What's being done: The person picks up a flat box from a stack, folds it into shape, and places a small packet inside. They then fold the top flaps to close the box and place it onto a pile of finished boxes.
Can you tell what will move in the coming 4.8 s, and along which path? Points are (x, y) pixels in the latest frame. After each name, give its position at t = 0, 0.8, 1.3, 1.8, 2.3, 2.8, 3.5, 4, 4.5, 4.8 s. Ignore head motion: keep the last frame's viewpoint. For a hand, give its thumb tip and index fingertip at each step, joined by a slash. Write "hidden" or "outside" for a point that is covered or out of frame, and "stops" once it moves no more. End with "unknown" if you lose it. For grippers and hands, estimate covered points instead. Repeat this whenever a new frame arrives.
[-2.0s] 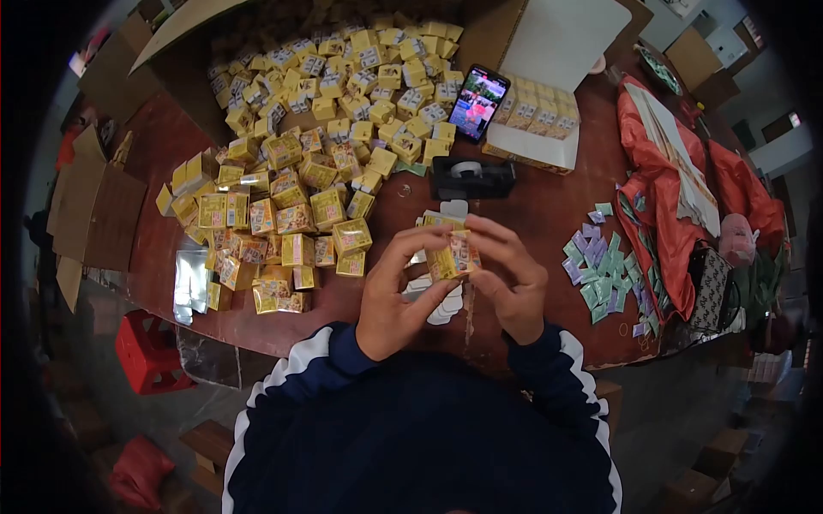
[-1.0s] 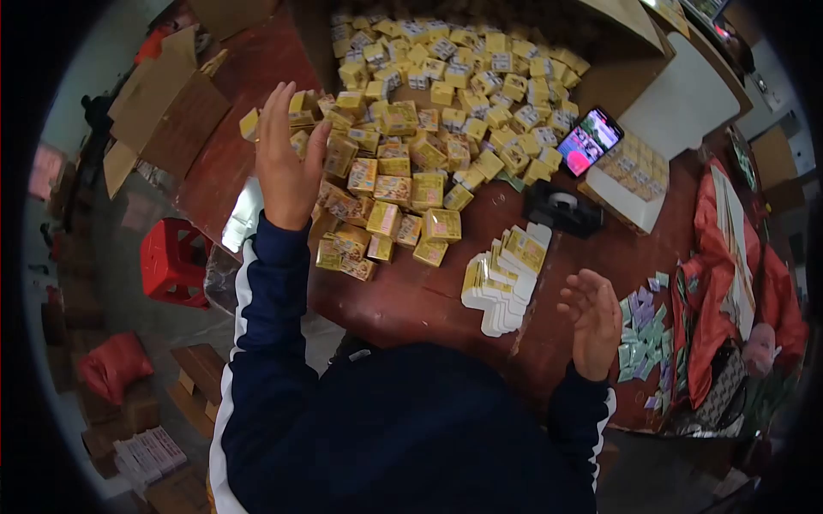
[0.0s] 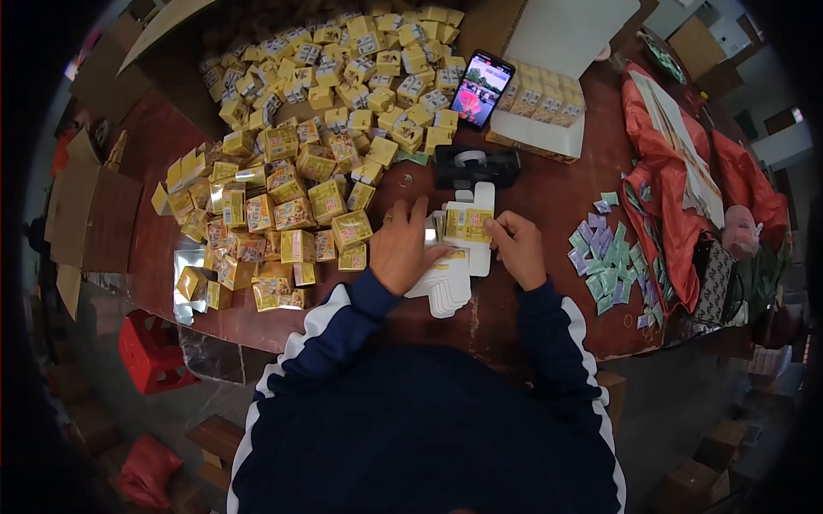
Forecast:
yellow printed box: (468, 226) (474, 253) (475, 280) (451, 253) (476, 254) (476, 257) (462, 261) (459, 265) (459, 269) (457, 262)
left hand: (445, 248)/(423, 198) (461, 258)/(470, 233) (474, 293)/(486, 255) (471, 285)/(459, 235) (482, 294)/(465, 207) (474, 300)/(469, 244) (458, 280)/(457, 245) (459, 284)/(460, 249) (460, 284)/(467, 253) (456, 276)/(463, 256)
right hand: (487, 222)/(491, 237) (483, 270)/(490, 240) (477, 316)/(461, 295) (541, 264)/(559, 216) (508, 257)/(488, 208) (480, 274)/(485, 225) (468, 274)/(466, 251) (467, 273)/(468, 251) (473, 267)/(468, 255) (472, 275)/(468, 255)

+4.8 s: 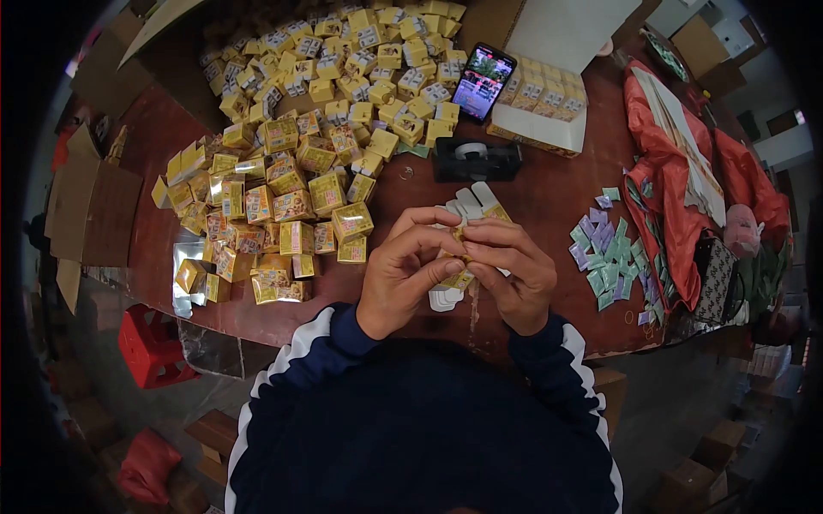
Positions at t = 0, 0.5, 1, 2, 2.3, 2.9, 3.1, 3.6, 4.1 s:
yellow printed box: (457, 253) (469, 276) (466, 239) (462, 246) (463, 242) (458, 248) (460, 242) (471, 265) (455, 255)
left hand: (456, 268)/(463, 247) (487, 296)/(471, 212) (470, 265)/(461, 202) (461, 282)/(455, 221) (467, 274)/(457, 206) (468, 278)/(455, 208) (462, 275)/(445, 207) (469, 287)/(474, 249) (457, 272)/(447, 240)
right hand: (472, 266)/(468, 246) (491, 307)/(478, 266) (512, 264)/(522, 241) (595, 203)/(601, 202) (536, 203)/(538, 193) (472, 252)/(477, 243) (483, 260)/(480, 241) (478, 280)/(476, 233) (469, 261)/(459, 237)

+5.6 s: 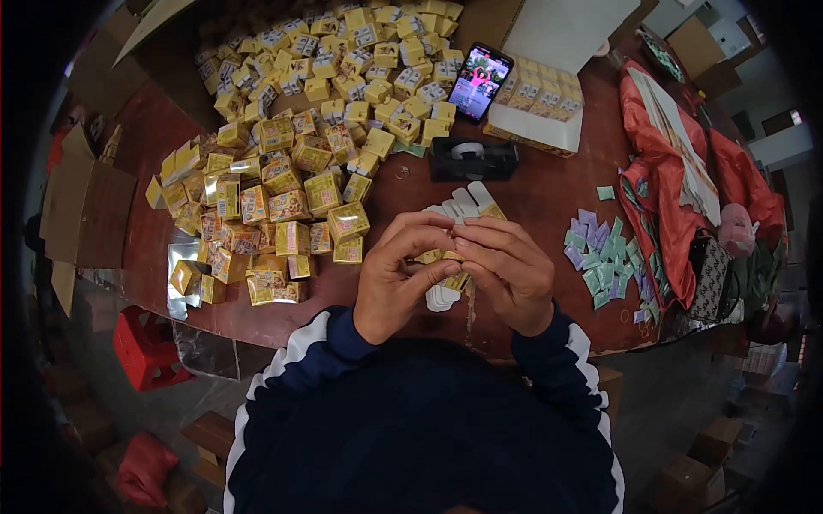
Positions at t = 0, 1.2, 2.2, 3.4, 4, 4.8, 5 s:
yellow printed box: (489, 212) (493, 221) (477, 280) (467, 247) (468, 255) (459, 270) (455, 265)
left hand: (455, 267)/(453, 244) (442, 274)/(449, 235) (486, 287)/(498, 277) (481, 280)/(455, 199) (459, 278)/(453, 219) (449, 270)/(451, 236) (450, 266)/(443, 222)
right hand: (467, 263)/(459, 242) (497, 241)/(515, 220) (498, 273)/(498, 256) (483, 286)/(478, 225) (482, 267)/(480, 209) (472, 262)/(459, 233) (469, 265)/(455, 234)

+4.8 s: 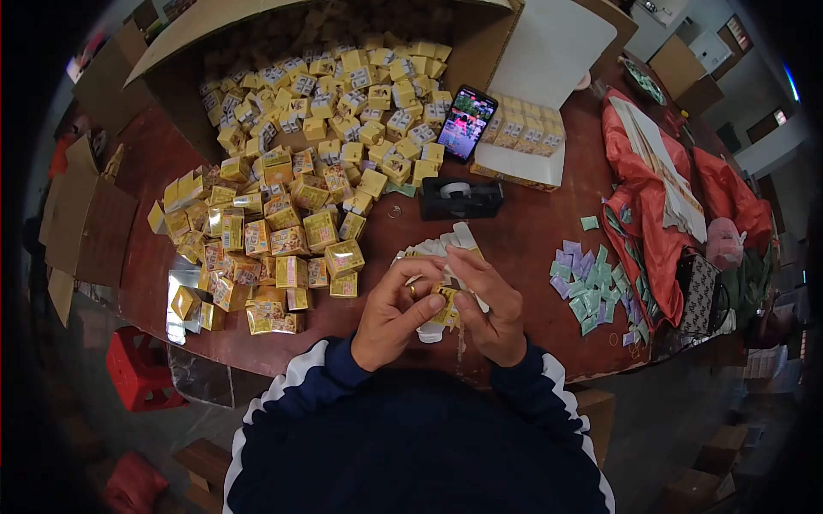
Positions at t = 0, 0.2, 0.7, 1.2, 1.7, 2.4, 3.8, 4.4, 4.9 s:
yellow printed box: (446, 301) (443, 296) (444, 294) (444, 294) (452, 303) (445, 284) (436, 281) (446, 302) (442, 296)
left hand: (438, 301)/(439, 271) (438, 298)/(432, 258) (445, 303)/(439, 257) (439, 297)/(440, 270) (464, 330)/(453, 234) (447, 318)/(443, 263) (444, 314)/(433, 248) (445, 319)/(447, 287) (443, 307)/(430, 261)
right hand: (458, 294)/(446, 267) (456, 297)/(442, 268) (455, 288)/(443, 267) (454, 293)/(443, 270) (472, 310)/(459, 267) (590, 225)/(595, 223) (454, 295)/(442, 273) (456, 305)/(446, 269) (456, 296)/(450, 277)

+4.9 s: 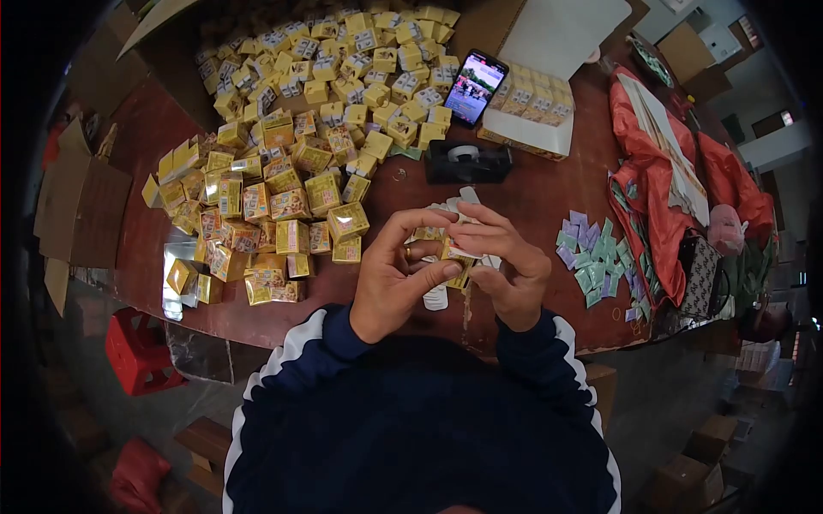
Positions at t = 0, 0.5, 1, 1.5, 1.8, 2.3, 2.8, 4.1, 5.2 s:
yellow printed box: (457, 258) (459, 257) (454, 261) (313, 170) hidden hidden hidden hidden hidden
yellow printed box: hidden hidden hidden (475, 234) (475, 234) (477, 229) (501, 213) (451, 255) (457, 271)
left hand: (457, 270)/(444, 221) (463, 278)/(455, 227) (460, 270)/(457, 243) (336, 194)/(328, 177) (283, 154)/(274, 128) (439, 263)/(439, 240) (469, 256)/(458, 221) (452, 279)/(444, 224) (454, 284)/(464, 246)
right hand: (471, 259)/(464, 239) (470, 250)/(468, 237) (467, 262)/(464, 247) (520, 233)/(511, 207) (512, 242)/(506, 228) (480, 244)/(501, 227) (515, 233)/(518, 233) (462, 278)/(461, 212) (466, 265)/(447, 232)

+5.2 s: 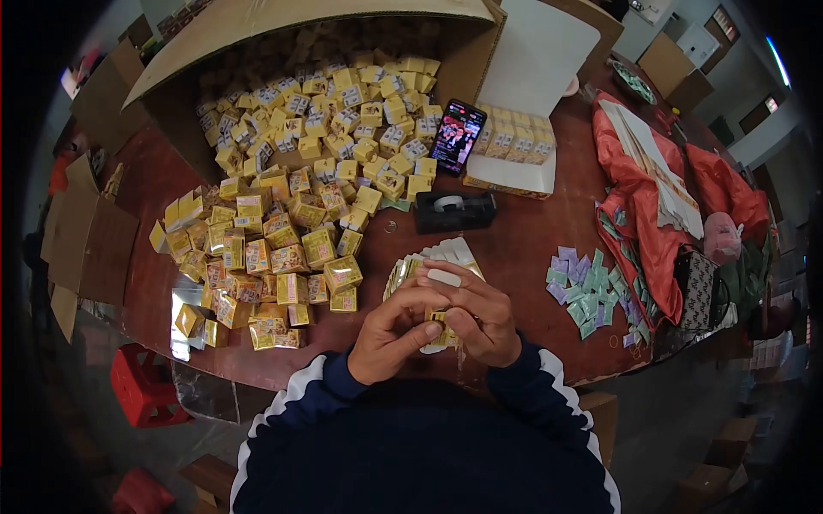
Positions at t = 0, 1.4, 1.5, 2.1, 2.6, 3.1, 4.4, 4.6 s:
yellow printed box: (440, 317) (435, 316) (434, 316) (453, 284) (425, 294) (442, 290) (448, 295) (445, 307)
small purple packet: hidden hidden hidden (575, 290) (557, 289) (532, 276) hidden hidden
left hand: (437, 330)/(443, 295) (431, 324)/(437, 303) (430, 319)/(434, 301) (458, 322)/(429, 247) (433, 313)/(422, 254) (443, 317)/(432, 269) (443, 321)/(451, 284) (438, 323)/(449, 294)
right hand: (445, 312)/(426, 284) (444, 316)/(430, 287) (442, 318)/(430, 289) (474, 311)/(488, 287) (557, 295)/(564, 285) (528, 280)/(538, 256) (445, 320)/(449, 264) (450, 318)/(443, 278)

